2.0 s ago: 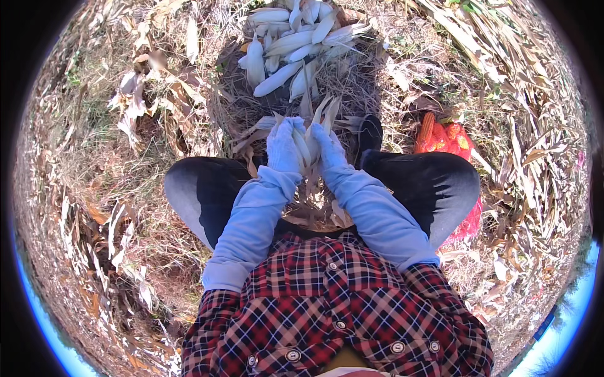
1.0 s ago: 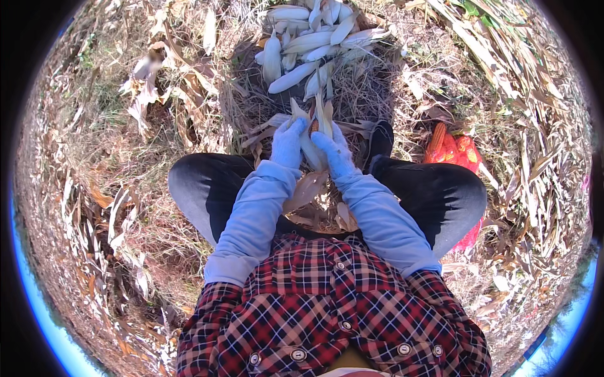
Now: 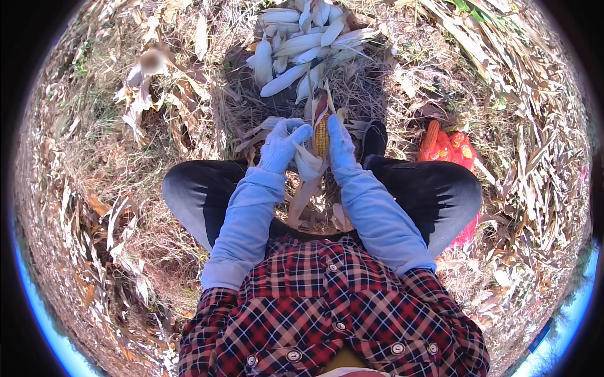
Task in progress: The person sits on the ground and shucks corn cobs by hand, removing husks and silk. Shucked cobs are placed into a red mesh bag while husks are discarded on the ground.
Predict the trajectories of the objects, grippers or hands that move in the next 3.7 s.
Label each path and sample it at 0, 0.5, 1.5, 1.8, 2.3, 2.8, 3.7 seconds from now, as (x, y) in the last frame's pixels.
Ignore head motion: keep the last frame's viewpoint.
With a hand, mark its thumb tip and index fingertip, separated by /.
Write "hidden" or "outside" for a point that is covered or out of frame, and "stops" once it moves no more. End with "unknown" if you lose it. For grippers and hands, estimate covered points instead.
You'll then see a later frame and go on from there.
yellow ear of corn: (322, 135) (310, 142) (291, 130) (307, 132) (346, 127) (332, 132) (393, 127)
left hand: (308, 127)/(302, 123) (299, 120)/(301, 123) (280, 111)/(283, 113) (273, 115)/(285, 115) (305, 125)/(308, 136) (337, 160)/(327, 156) (315, 195)/(309, 167)
right hand: (334, 116)/(323, 115) (319, 127)/(308, 127) (315, 129)/(326, 109) (298, 139)/(304, 119) (359, 114)/(349, 116) (333, 113)/(332, 108) (420, 101)/(380, 84)

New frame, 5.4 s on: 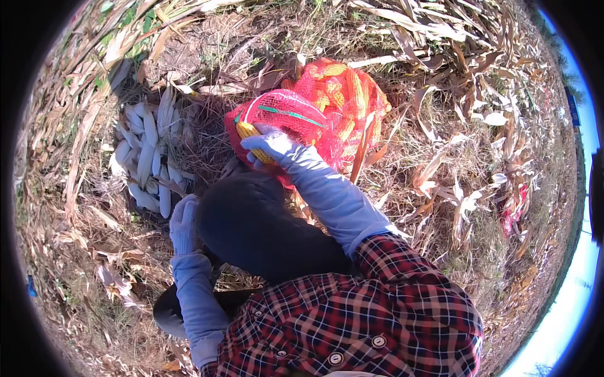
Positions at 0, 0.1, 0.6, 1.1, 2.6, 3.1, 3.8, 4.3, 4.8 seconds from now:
yellow ear of corn: (255, 142) (251, 144) (264, 150) (243, 132) (229, 116) stops
short yellow ear of corn: (176, 172) (176, 172) (176, 172) hidden (185, 168) (158, 211) (185, 236) (194, 233) (205, 228)
red mesh bag of corn: (316, 118) (313, 116) (298, 117) (283, 123) (248, 136) stops
left hand: (197, 205)/(197, 195) (195, 183)/(195, 174) (229, 130)/(228, 131) (174, 154)/(170, 151) (191, 190)/(189, 196) (170, 236)/(180, 232) (175, 264)/(177, 252) (173, 248)/(175, 241) (173, 249)/(177, 243)
right hand: (249, 142)/(249, 134) (242, 141)/(244, 139) (265, 156)/(262, 145) (251, 140)/(256, 123) (328, 168)/(330, 164) (198, 189)/(181, 152) (185, 251)/(185, 240) (190, 248)/(191, 237) (187, 234)/(193, 223)

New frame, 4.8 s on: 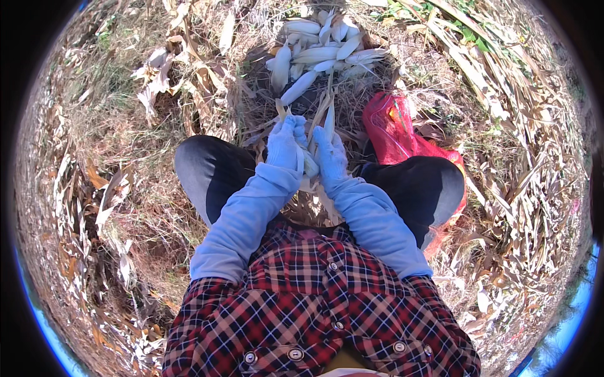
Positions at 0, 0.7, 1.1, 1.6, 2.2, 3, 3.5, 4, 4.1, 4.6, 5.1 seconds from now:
short yellow ear of corn: (321, 141) (315, 138) (307, 142) (306, 137) (316, 139) (299, 148) (304, 141) (327, 142) (328, 141) (335, 136) (336, 144)
left hand: (291, 118)/(300, 121) (299, 116)/(291, 109) (295, 119)/(297, 121) (279, 120)/(288, 119) (290, 130)/(283, 132) (291, 125)/(288, 125) (285, 123)/(292, 125) (298, 140)/(304, 139) (298, 139)/(304, 137) (324, 161)/(318, 141) (333, 173)/(325, 164)
right hand: (321, 128)/(320, 128) (319, 130)/(315, 127) (319, 132)/(310, 131) (296, 143)/(303, 129) (303, 145)/(315, 136) (298, 158)/(303, 136) (299, 142)/(301, 135) (337, 126)/(332, 130) (337, 124)/(335, 127) (339, 123)/(342, 123) (338, 124)/(337, 128)

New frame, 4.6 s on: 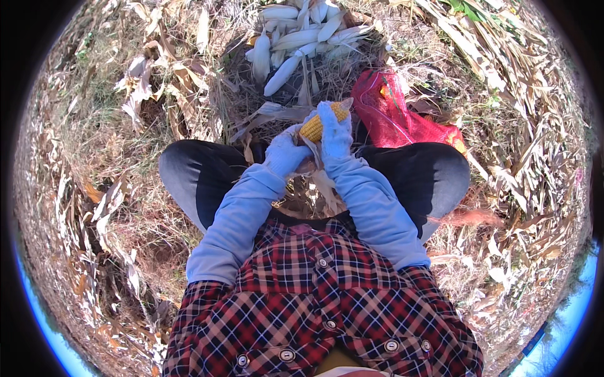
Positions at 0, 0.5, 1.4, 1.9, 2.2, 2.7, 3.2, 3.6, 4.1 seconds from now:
short yellow ear of corn: (323, 122) (325, 128) (278, 165) (510, 171) (446, 120) (403, 84) (401, 102) (360, 97) (360, 97)
left hand: (313, 150)/(304, 129) (323, 160)/(315, 152) (368, 187)/(383, 162) (309, 144)/(303, 146) (342, 120)/(340, 107) (379, 73)/(383, 75) (378, 125)/(372, 123) (329, 136)/(328, 126) (267, 90)/(259, 87)
right hand: (323, 108)/(327, 107) (323, 109)/(323, 113) (323, 142)/(265, 129) (516, 163)/(499, 136) (462, 117)/(447, 110) (416, 82)/(399, 77) (406, 91)/(399, 93) (375, 113)/(382, 110) (366, 147)/(359, 139)

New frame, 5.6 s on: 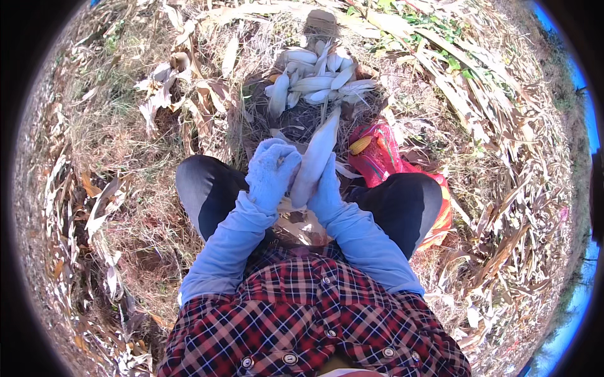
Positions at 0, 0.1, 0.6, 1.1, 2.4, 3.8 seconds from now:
long ear of corn in pale husk: (316, 158) (305, 157) (281, 142) (303, 151) (324, 138) (309, 152)
left hand: (300, 157)/(294, 147) (291, 148)/(284, 136) (273, 130)/(274, 123) (283, 132)/(287, 131) (312, 176)/(302, 156) (286, 135)/(282, 124)
right hand: (332, 154)/(302, 151) (321, 154)/(293, 156) (282, 157)/(269, 154) (310, 144)/(294, 139) (357, 129)/(324, 121) (332, 133)/(290, 138)

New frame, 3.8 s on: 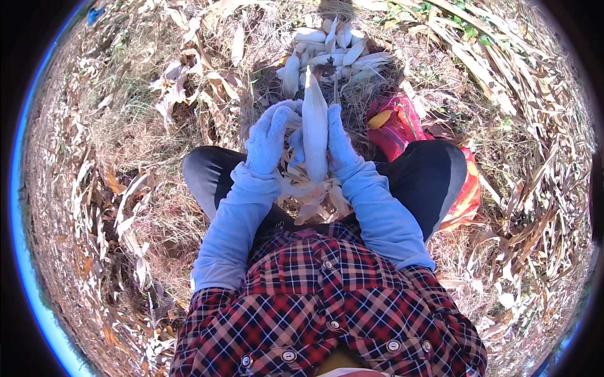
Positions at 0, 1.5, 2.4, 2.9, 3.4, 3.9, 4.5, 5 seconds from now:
long ear of corn in pale husk: (314, 127) (323, 118) (346, 114) (346, 117) (349, 117) (336, 123) (350, 118) (312, 119)
pale corn husk leaf: hidden (298, 105) (316, 116) (269, 108) (309, 128) (255, 103) (266, 79) (290, 86)
left hand: (289, 113)/(285, 102) (292, 110)/(298, 109) (310, 155)/(303, 109) (294, 120)/(298, 117) (318, 137)/(322, 134) (271, 114)/(284, 128) (280, 109)/(287, 117) (309, 119)/(304, 113)
right hand: (337, 106)/(295, 116) (327, 111)/(327, 98) (346, 108)/(341, 105) (349, 103)/(341, 104) (349, 108)/(344, 110) (341, 107)/(332, 112) (357, 106)/(347, 110) (322, 113)/(305, 107)

